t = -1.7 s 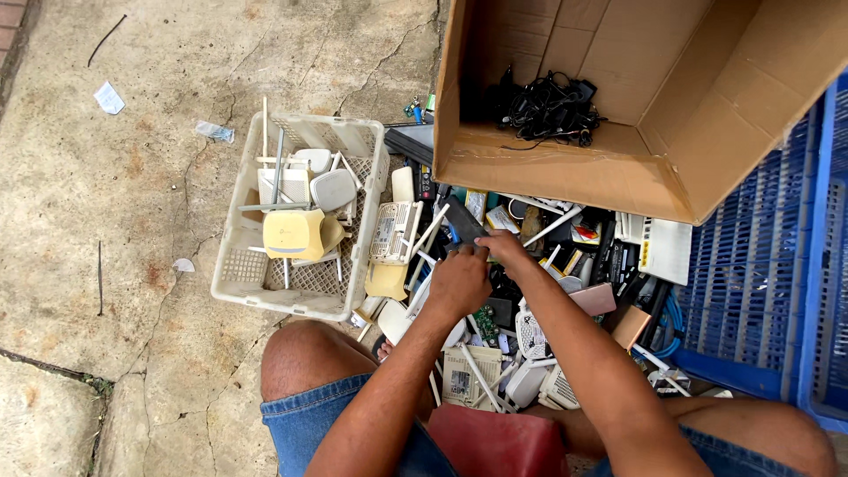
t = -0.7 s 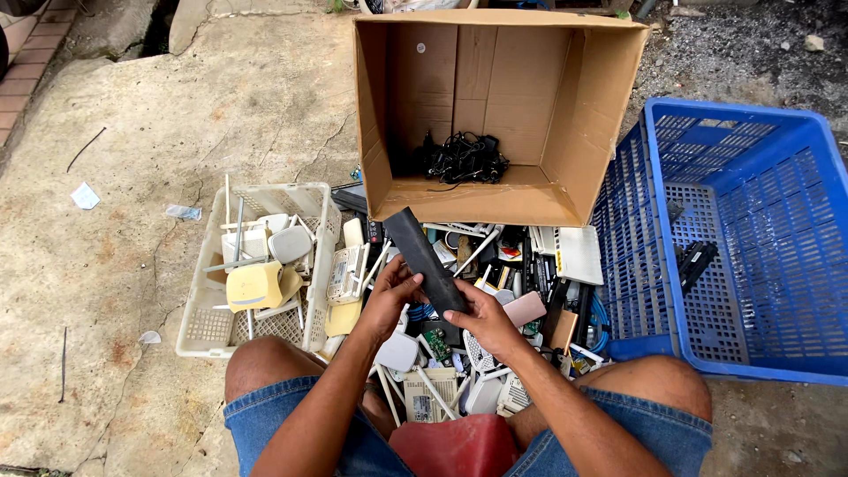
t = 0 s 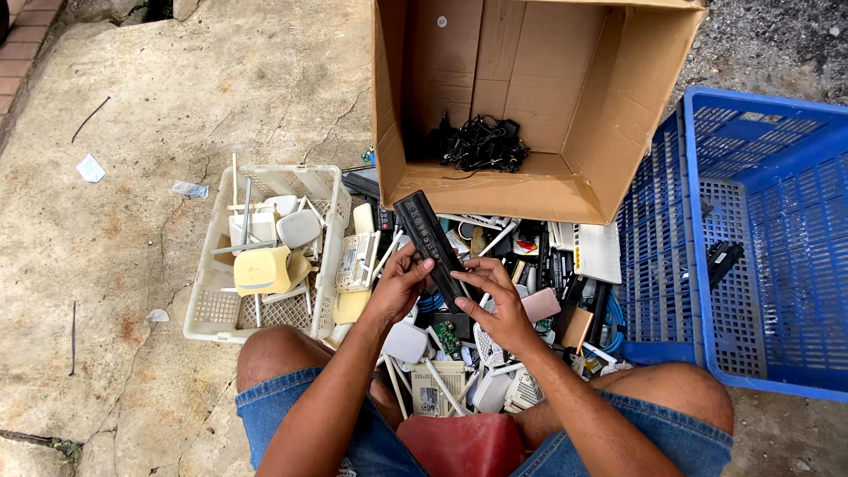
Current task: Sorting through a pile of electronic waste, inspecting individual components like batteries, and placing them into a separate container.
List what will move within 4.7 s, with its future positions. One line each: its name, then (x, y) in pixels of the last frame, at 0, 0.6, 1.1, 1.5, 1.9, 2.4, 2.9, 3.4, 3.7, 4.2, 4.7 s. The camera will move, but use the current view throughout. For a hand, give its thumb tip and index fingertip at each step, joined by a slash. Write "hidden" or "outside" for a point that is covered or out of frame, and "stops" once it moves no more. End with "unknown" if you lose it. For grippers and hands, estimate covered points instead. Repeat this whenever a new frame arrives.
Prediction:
wide black laptop battery: (433, 249) (466, 289) (494, 247) (485, 242) (488, 242) (487, 244) (487, 245) (487, 246) (455, 252) (443, 276) (486, 256)
left hand: (434, 261)/(438, 238) (456, 286)/(468, 265) (441, 268)/(448, 247) (421, 252)/(423, 226) (425, 257)/(425, 226) (427, 262)/(426, 229) (426, 262)/(426, 230) (425, 253)/(425, 224) (417, 243)/(412, 221) (417, 253)/(410, 234) (451, 275)/(459, 258)
right hand: (455, 304)/(453, 271) (491, 270)/(490, 252) (531, 252)/(543, 239) (524, 256)/(555, 216) (528, 256)/(556, 215) (528, 257)/(557, 216) (527, 259)/(555, 218) (522, 264)/(544, 228) (492, 285)/(498, 279) (471, 306)/(468, 268) (488, 291)/(481, 271)

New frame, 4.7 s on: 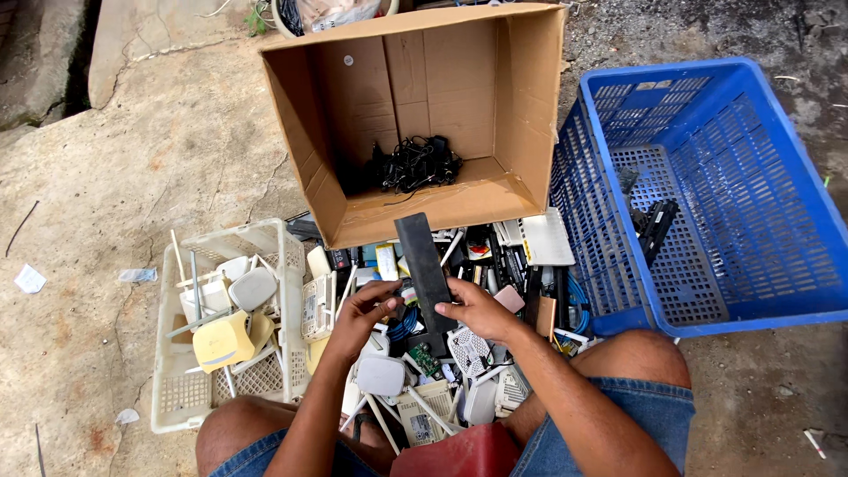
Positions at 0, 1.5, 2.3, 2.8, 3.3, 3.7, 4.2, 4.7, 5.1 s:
wide black laptop battery: (427, 273) (616, 235) (652, 237) (641, 241) stops
slim black Dell laptop battery: (305, 229) (305, 229) (305, 229) (305, 229) (305, 229) (305, 229) (305, 229) (312, 255) (297, 253)
right hand: (434, 307)/(424, 289) (618, 238)/(622, 236) (627, 238)/(630, 244) (565, 229)/(570, 218) (394, 335)/(393, 324) (373, 317)/(370, 307) (355, 275)/(353, 269) (350, 273)/(352, 255) (330, 281)/(310, 268)

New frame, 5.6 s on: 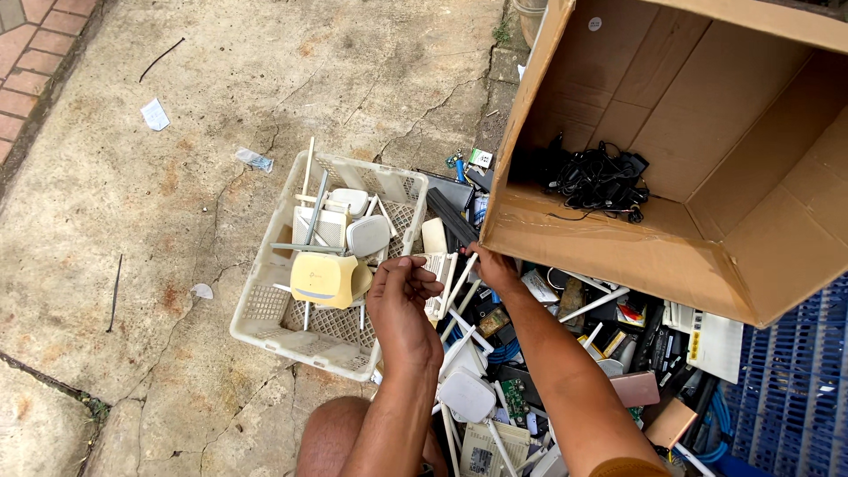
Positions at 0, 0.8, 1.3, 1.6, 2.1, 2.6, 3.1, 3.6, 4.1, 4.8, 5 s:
slim black Dell laptop battery: (454, 220) outside outside outside outside outside outside outside outside outside outside
left hand: (403, 261)/(417, 263) (526, 338)/(518, 328) (568, 386)/(566, 359) (559, 369)/(563, 349) (590, 393)/(598, 373) (621, 412)/(620, 421) (631, 421)/(599, 454) (634, 429)/(628, 440) (621, 418)/(626, 416) (596, 388)/(595, 354) (571, 366)/(572, 333)
right hand: (475, 268)/(467, 250) (633, 393)/(618, 381) (635, 444)/(618, 408) (661, 399)/(641, 378) (685, 383)/(661, 363) (693, 386)/(668, 365) (694, 388)/(671, 366) (694, 388)/(671, 366) (696, 389)/(670, 368) (675, 390)/(649, 372) (648, 401)/(633, 382)

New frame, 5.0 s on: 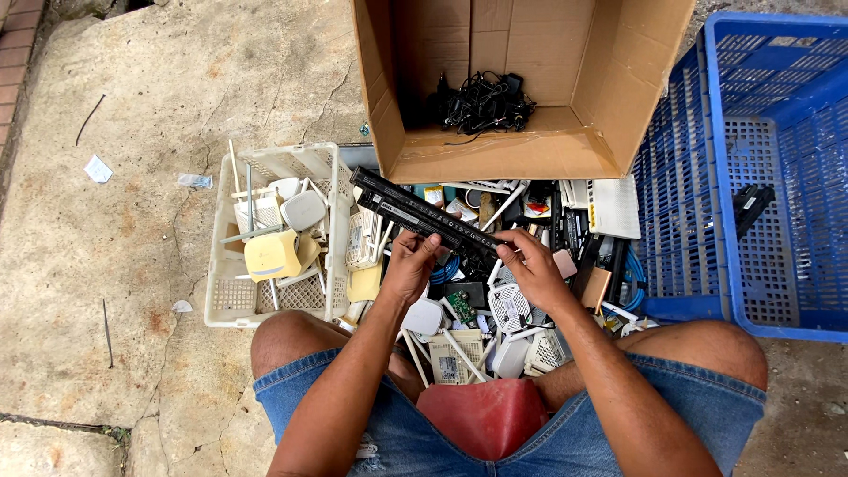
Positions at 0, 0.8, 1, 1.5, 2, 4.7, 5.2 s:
slim black Dell laptop battery: (428, 216) (503, 234) (508, 229) (520, 223) (523, 218) (716, 219) (750, 216)
left hand: (442, 237)/(441, 215) (477, 262)/(479, 229) (476, 270)/(475, 237) (469, 286)/(482, 248) (470, 296)/(480, 247) unknown
right hand: (503, 244)/(494, 236) (489, 264)/(499, 236) (494, 254)/(500, 227) (516, 237)/(518, 211) (518, 235)/(527, 203) (698, 232)/(699, 236) (731, 228)/(735, 239)

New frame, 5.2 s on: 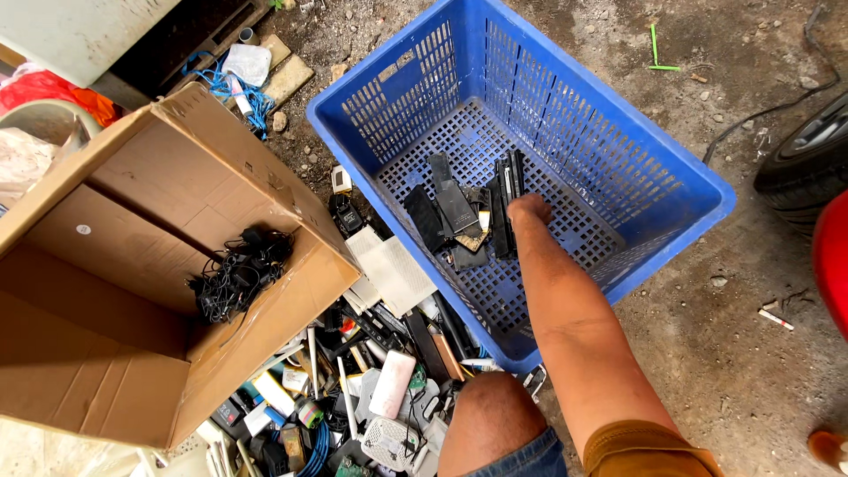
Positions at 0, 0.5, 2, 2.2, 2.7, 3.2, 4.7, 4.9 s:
silver pouch battery with yellow edges: (273, 392) (273, 392) (273, 408) (272, 411) (246, 460) outside outside outside
right hand: (515, 207)/(529, 209) (457, 168)/(454, 152) (279, 437)/(269, 416) (279, 434)/(267, 422) (251, 466)/(245, 445) outside outside outside

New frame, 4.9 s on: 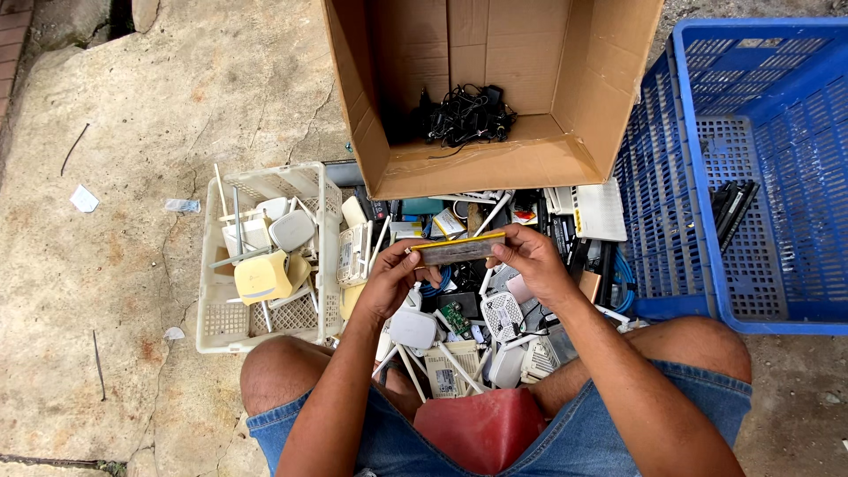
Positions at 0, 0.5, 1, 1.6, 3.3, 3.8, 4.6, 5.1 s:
silver pouch battery with yellow edges: (458, 249) (451, 246) (451, 247) (472, 229) (738, 191) (701, 213) (746, 228) hidden
left hand: (422, 256)/(435, 243) (426, 260)/(424, 228) (434, 264)/(430, 229) (434, 264)/(439, 244) unknown
right hand: (492, 245)/(487, 236) (490, 256)/(483, 247) (487, 256)/(480, 243) (503, 237)/(512, 201) (731, 212)/(752, 218) (694, 223)/(710, 232) (738, 168)/(776, 167) (465, 256)/(487, 239)

